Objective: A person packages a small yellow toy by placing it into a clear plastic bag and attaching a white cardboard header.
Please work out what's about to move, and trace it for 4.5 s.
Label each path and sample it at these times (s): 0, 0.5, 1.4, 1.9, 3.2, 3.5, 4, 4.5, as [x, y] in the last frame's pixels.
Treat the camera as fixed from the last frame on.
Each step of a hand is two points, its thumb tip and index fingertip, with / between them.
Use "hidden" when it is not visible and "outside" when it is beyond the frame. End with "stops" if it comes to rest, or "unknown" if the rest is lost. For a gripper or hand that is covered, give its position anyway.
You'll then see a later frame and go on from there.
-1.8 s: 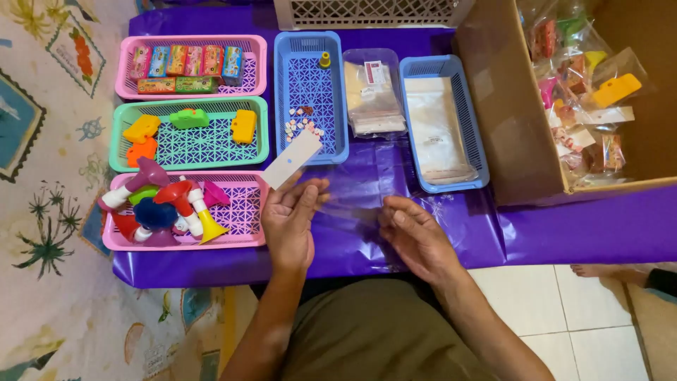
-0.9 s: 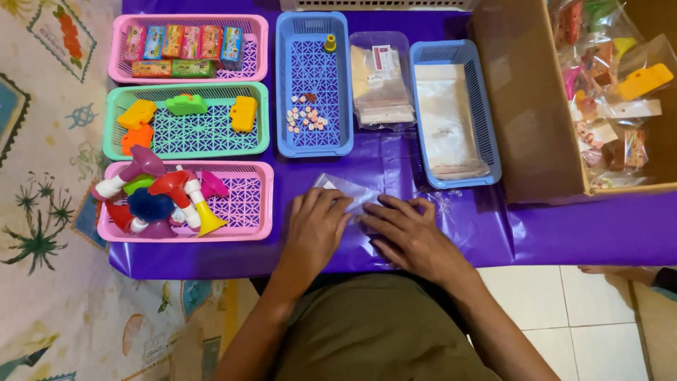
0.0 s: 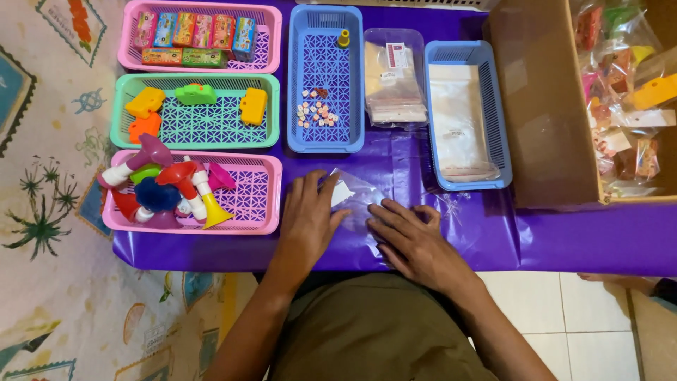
clear plastic bag with white header: [358, 206] [355, 204] [347, 208] [326, 190] stops
yellow toy trumpet with white and pink mouthpiece: [209, 202] [209, 202] [209, 202] hidden [374, 208] [379, 221] [385, 224] [372, 217]
left hand: [347, 214]/[337, 176] [322, 184]/[323, 157] [345, 208]/[346, 186] [314, 146]/[311, 122] [377, 201]/[392, 193] [386, 229]/[385, 212] [376, 221]/[384, 206] [367, 210]/[377, 209]
right hand: [380, 245]/[367, 223] [381, 250]/[369, 234] [408, 253]/[381, 246] [357, 225]/[336, 217] [396, 230]/[379, 223] [405, 228]/[397, 210] [386, 238]/[395, 205] [396, 229]/[392, 212]

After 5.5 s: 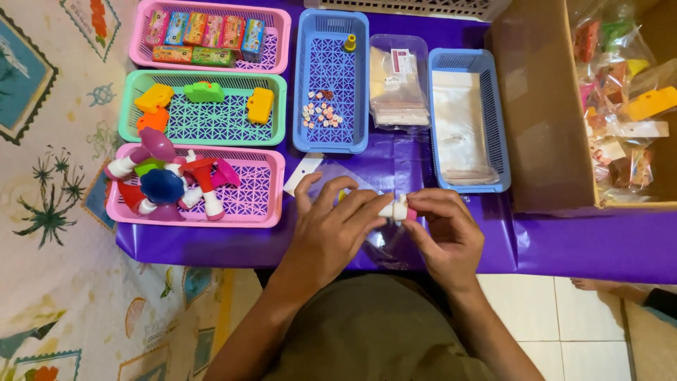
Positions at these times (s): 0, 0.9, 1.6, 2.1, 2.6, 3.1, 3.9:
yellow toy trumpet with white and pink mouthpiece: [379, 208] [388, 211] [390, 231] [401, 231] [395, 226] [394, 227] [405, 239]
left hand: [388, 217]/[389, 200] [385, 208]/[391, 203] [391, 224]/[395, 209] [395, 227]/[403, 210] [390, 232]/[399, 206] [389, 235]/[396, 216] [397, 239]/[392, 232]
right hand: [406, 219]/[415, 200] [416, 219]/[416, 195] [405, 231]/[411, 195] [402, 236]/[397, 235] [405, 225]/[399, 232] [401, 230]/[399, 230] [395, 244]/[398, 240]

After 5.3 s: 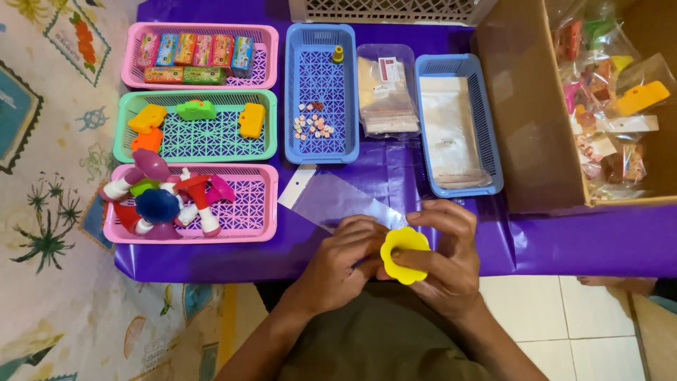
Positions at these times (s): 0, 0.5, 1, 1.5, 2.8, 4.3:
yellow toy trumpet with white and pink mouthpiece: [402, 255] [396, 255] [388, 243] [387, 244] [384, 239] [350, 212]
left hand: [396, 263]/[395, 246] [386, 263]/[403, 243] [387, 243]/[395, 251] [390, 235]/[412, 257] [393, 246]/[395, 247] [357, 212]/[365, 209]
right hand: [379, 270]/[393, 256] [389, 272]/[403, 254] [402, 224]/[403, 235] [393, 222]/[399, 235] [389, 239]/[395, 239] [362, 253]/[384, 194]

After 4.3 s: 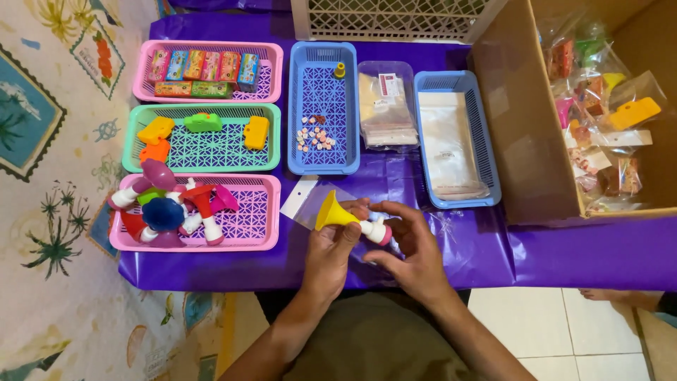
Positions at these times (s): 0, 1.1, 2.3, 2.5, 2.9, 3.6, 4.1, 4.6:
yellow toy trumpet with white and pink mouthpiece: [351, 220] [350, 217] [355, 214] [355, 212] [349, 211] [353, 216] [374, 219] [396, 253]
left hand: [357, 219]/[365, 217] [366, 224]/[374, 216] [372, 225]/[379, 214] [374, 224]/[378, 214] [362, 216]/[372, 211] [375, 228]/[380, 214] [367, 224]/[365, 208] [393, 250]/[394, 231]
right hand: [363, 260]/[384, 203] [371, 242]/[378, 221] [381, 235]/[375, 231] [373, 238]/[377, 221] [383, 237]/[380, 218] [391, 220]/[372, 240] [367, 249]/[371, 225] [375, 249]/[390, 219]

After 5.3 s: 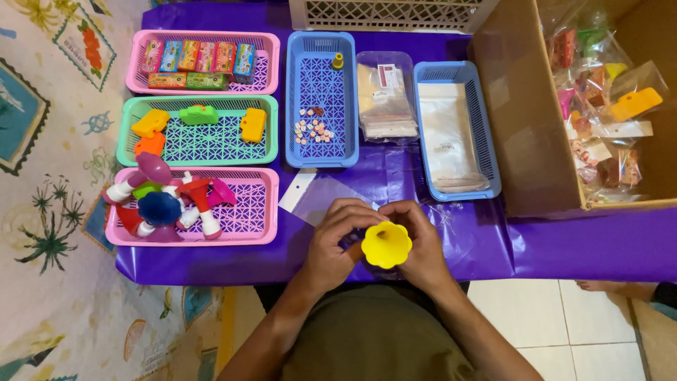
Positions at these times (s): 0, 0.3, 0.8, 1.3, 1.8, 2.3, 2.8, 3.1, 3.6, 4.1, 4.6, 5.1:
clear plastic bag with white header: [330, 197] [330, 197] [330, 197] [330, 197] [330, 197] [330, 197] [330, 197] [330, 197] [330, 197] [330, 197] [330, 197] [341, 208]
yellow toy trumpet with white and pink mouthpiece: [386, 243] [393, 261] [387, 253] [377, 229] [369, 215] [377, 228] [392, 218] [385, 220] [392, 240] [393, 208] [402, 217] [436, 219]
left hand: [382, 235]/[384, 224] [383, 256]/[401, 266] [396, 266]/[393, 238] [380, 236]/[381, 225] [362, 212]/[378, 213] [377, 234]/[385, 228] [368, 213]/[373, 184] [373, 208]/[380, 188] [381, 252]/[381, 218] [378, 231]/[385, 233] [378, 234]/[386, 236] [383, 243]/[377, 224]
right hand: [370, 242]/[385, 210] [386, 229]/[399, 221] [399, 218]/[406, 214] [380, 263]/[383, 229] [389, 253]/[391, 241] [384, 231]/[376, 222] [396, 228]/[374, 218] [385, 237]/[374, 220] [375, 247]/[380, 229] [415, 212]/[413, 177] [407, 216]/[413, 180] [438, 229]/[431, 189]

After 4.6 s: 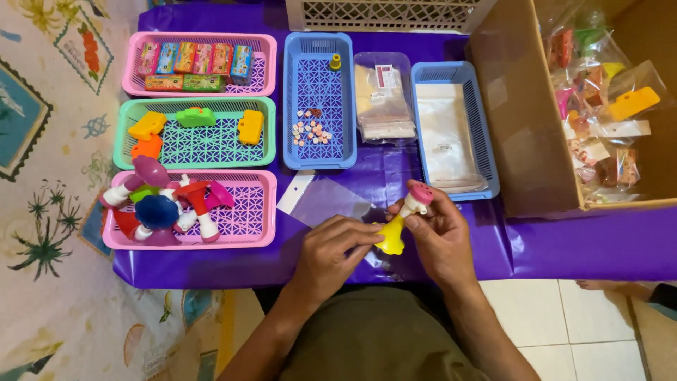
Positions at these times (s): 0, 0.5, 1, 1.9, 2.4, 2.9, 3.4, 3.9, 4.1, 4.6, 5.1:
clear plastic bag with white header: [336, 207] [340, 211] [342, 208] [349, 209] [352, 203] [387, 194] [447, 211] [440, 215] [432, 209] [420, 213] [401, 220]
yellow toy trumpet with white and pink mouthpiece: [402, 219] [436, 221] [416, 248] [419, 244] [414, 236] [446, 237] [491, 242] [500, 233] [480, 231] [458, 228] [440, 229]
left hand: [378, 236]/[386, 239] [383, 245]/[377, 225] [379, 243]/[379, 231] [381, 225]/[380, 224] [390, 225]/[390, 222] [426, 228]/[423, 224] [462, 222]/[461, 222] [455, 250]/[471, 222] [446, 245]/[465, 220] [431, 237]/[444, 207] [432, 242]/[434, 203]
right hand: [407, 218]/[413, 182] [438, 230]/[431, 190] [407, 256]/[401, 239] [415, 252]/[408, 236] [410, 241]/[403, 226] [436, 236]/[445, 223] [481, 241]/[501, 250] [502, 235]/[512, 247] [481, 238]/[491, 239] [458, 236]/[468, 233] [443, 235]/[454, 231]

